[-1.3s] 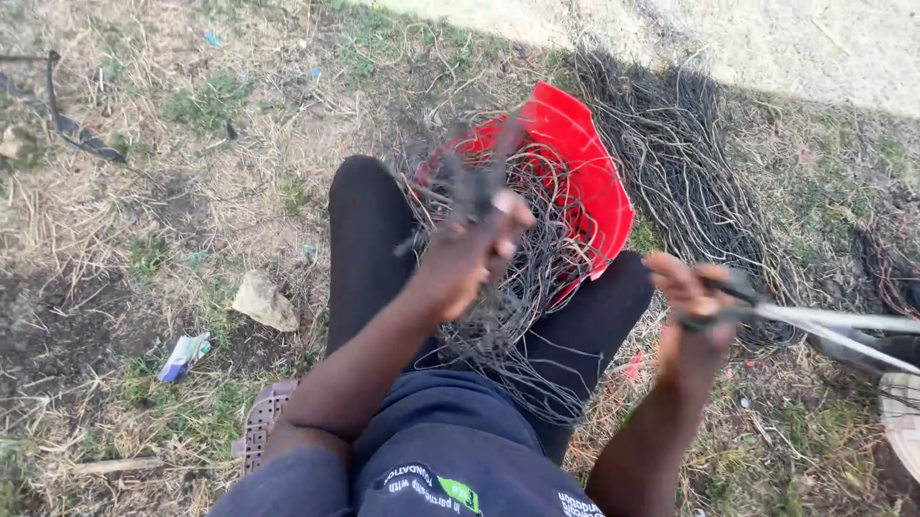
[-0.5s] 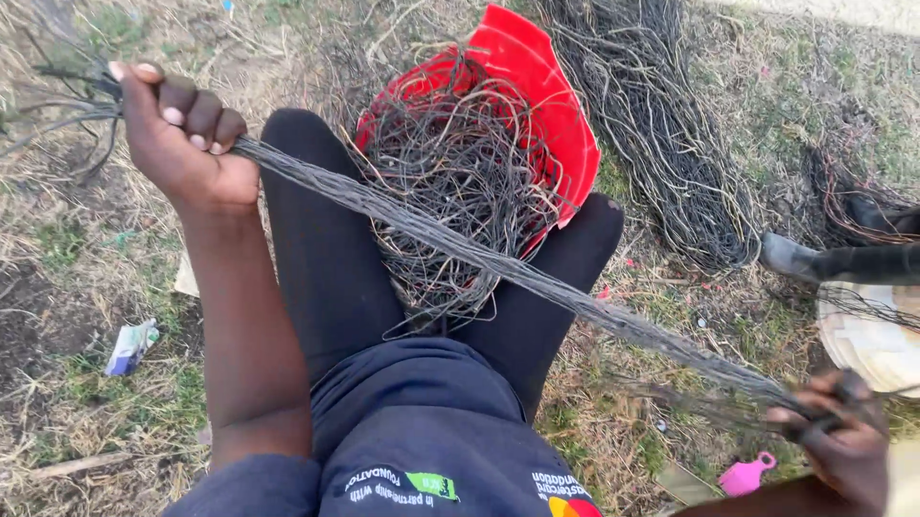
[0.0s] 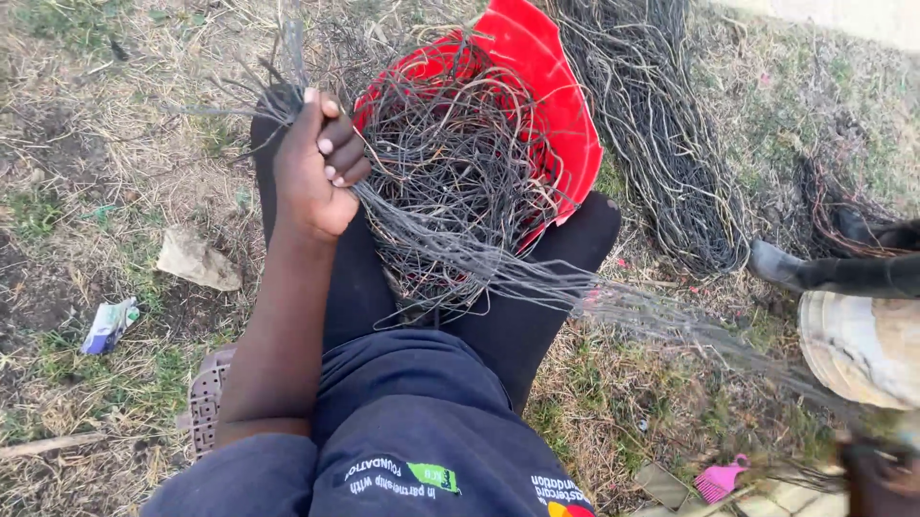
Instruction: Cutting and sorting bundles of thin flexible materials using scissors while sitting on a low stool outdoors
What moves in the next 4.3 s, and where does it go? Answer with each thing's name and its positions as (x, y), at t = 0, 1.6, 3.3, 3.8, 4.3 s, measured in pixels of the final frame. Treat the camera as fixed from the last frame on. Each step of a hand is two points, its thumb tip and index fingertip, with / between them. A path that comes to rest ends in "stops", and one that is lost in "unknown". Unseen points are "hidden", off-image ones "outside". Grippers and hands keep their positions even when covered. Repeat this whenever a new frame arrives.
bundle of grey strands: (467, 261) (392, 306) (393, 259) (407, 275) (406, 272)
left hand: (308, 94)/(325, 112) (369, 179)/(394, 205) (327, 138)/(360, 166) (399, 128)/(421, 144) (376, 135)/(402, 149)
right hand: (827, 444)/(850, 438) (901, 378)/(880, 364) unknown

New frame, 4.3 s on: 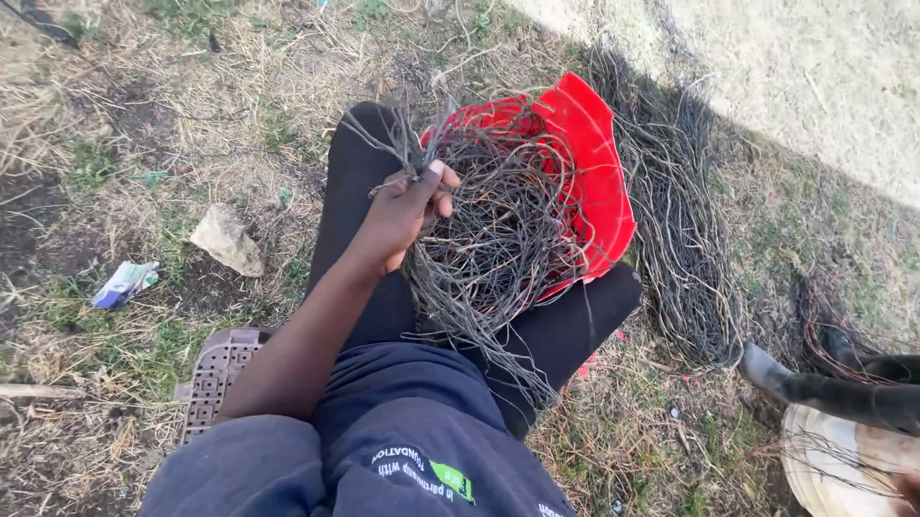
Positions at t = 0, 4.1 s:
bundle of grey strands: (436, 294) (462, 230)
left hand: (440, 168)/(458, 185) (583, 192)/(596, 208)

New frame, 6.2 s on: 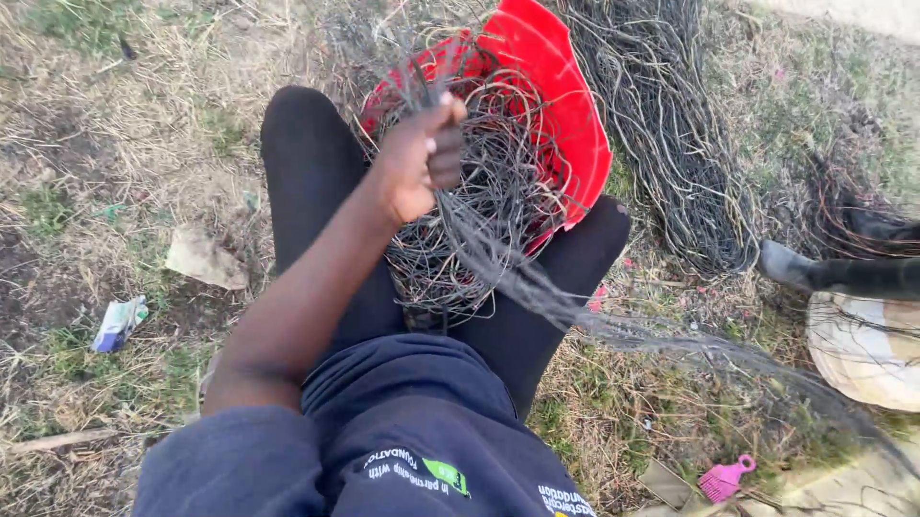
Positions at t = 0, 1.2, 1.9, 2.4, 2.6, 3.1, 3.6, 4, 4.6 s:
scissors with dark handles: hidden (484, 157) (515, 133) (528, 131) (512, 152) (552, 166) (714, 244) (827, 301) (595, 213)
bundle of grey strands: (525, 284) (437, 297) (442, 293) (447, 296) (447, 299) (465, 296) (469, 305) (457, 302) (458, 304)
left hand: (443, 97)/(456, 116) (430, 213)/(448, 231) (428, 211)/(445, 228) (438, 211)/(457, 225) (435, 213)/(452, 229) (472, 193)/(494, 203) (491, 216)/(510, 229) (482, 223)/(490, 215) (487, 225)/(483, 219)
right hand: (857, 465)/(888, 463) (498, 189)/(521, 158) (519, 165)/(547, 136) (530, 168)/(556, 143) (520, 187)/(538, 167) (515, 197)/(553, 173) (641, 248)/(686, 236) (735, 264)/(798, 277) (539, 223)/(571, 207)

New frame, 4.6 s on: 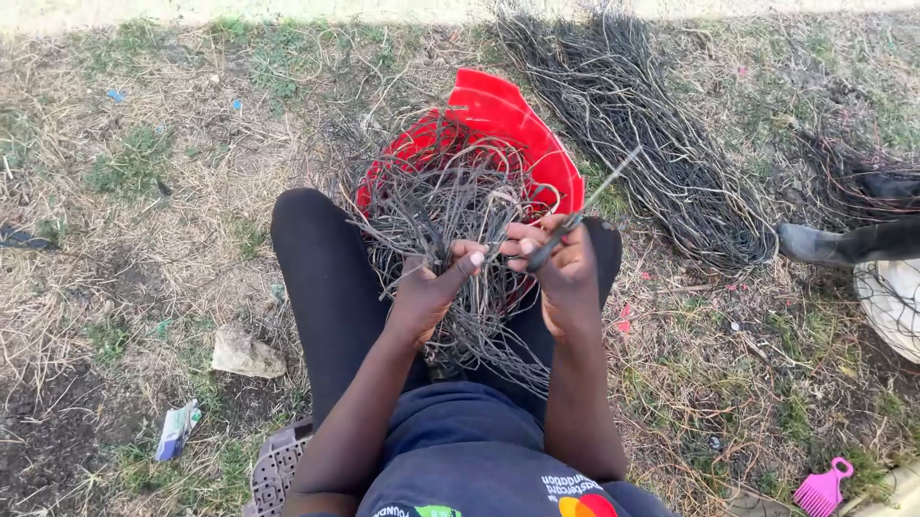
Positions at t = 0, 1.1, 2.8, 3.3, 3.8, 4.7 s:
scissors with dark handles: (572, 223) (558, 222) hidden hidden (742, 489) (496, 283)
bundle of grey strands: (471, 330) (473, 332) (463, 309) (473, 323) (482, 310) (448, 312)
left hand: (482, 255)/(478, 251) (477, 244)/(485, 243) (445, 240)/(443, 242) (463, 239)/(456, 226) (472, 229)/(461, 210) (452, 248)/(450, 241)

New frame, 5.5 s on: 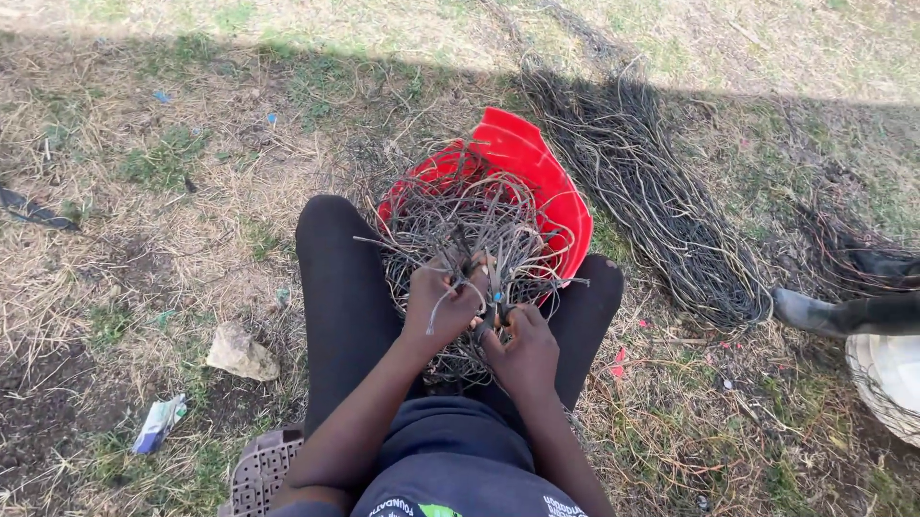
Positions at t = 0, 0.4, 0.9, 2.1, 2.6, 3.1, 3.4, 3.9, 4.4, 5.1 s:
left hand: (483, 271)/(483, 258) (466, 271)/(467, 271) (474, 255)/(476, 249) (471, 261)/(471, 256) (459, 249)/(463, 266) (466, 251)/(452, 269) (468, 261)/(432, 278) (471, 254)/(467, 266) (474, 257)/(476, 255) (477, 258)/(483, 270)
right hand: (482, 328)/(503, 332) (490, 328)/(507, 335) (482, 325)/(504, 326) (501, 324)/(510, 324) (492, 325)/(512, 322) (493, 324)/(511, 327) (494, 322)/(509, 327) (490, 316)/(501, 328) (491, 326)/(505, 323) (496, 314)/(506, 323)

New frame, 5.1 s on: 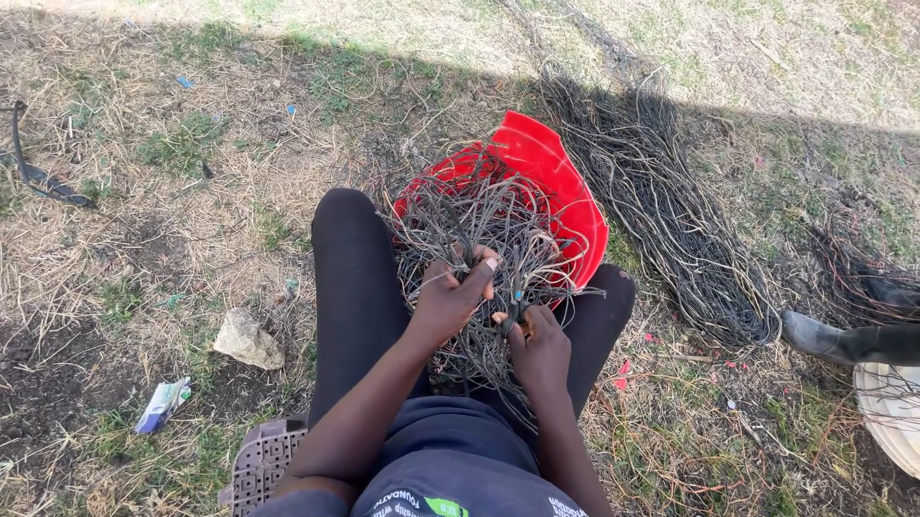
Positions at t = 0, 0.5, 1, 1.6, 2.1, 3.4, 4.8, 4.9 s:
right hand: (507, 316)/(516, 326) (497, 311)/(518, 303) (496, 314)/(522, 311) (508, 314)/(525, 321) (495, 319)/(517, 317) (496, 311)/(528, 304) stops

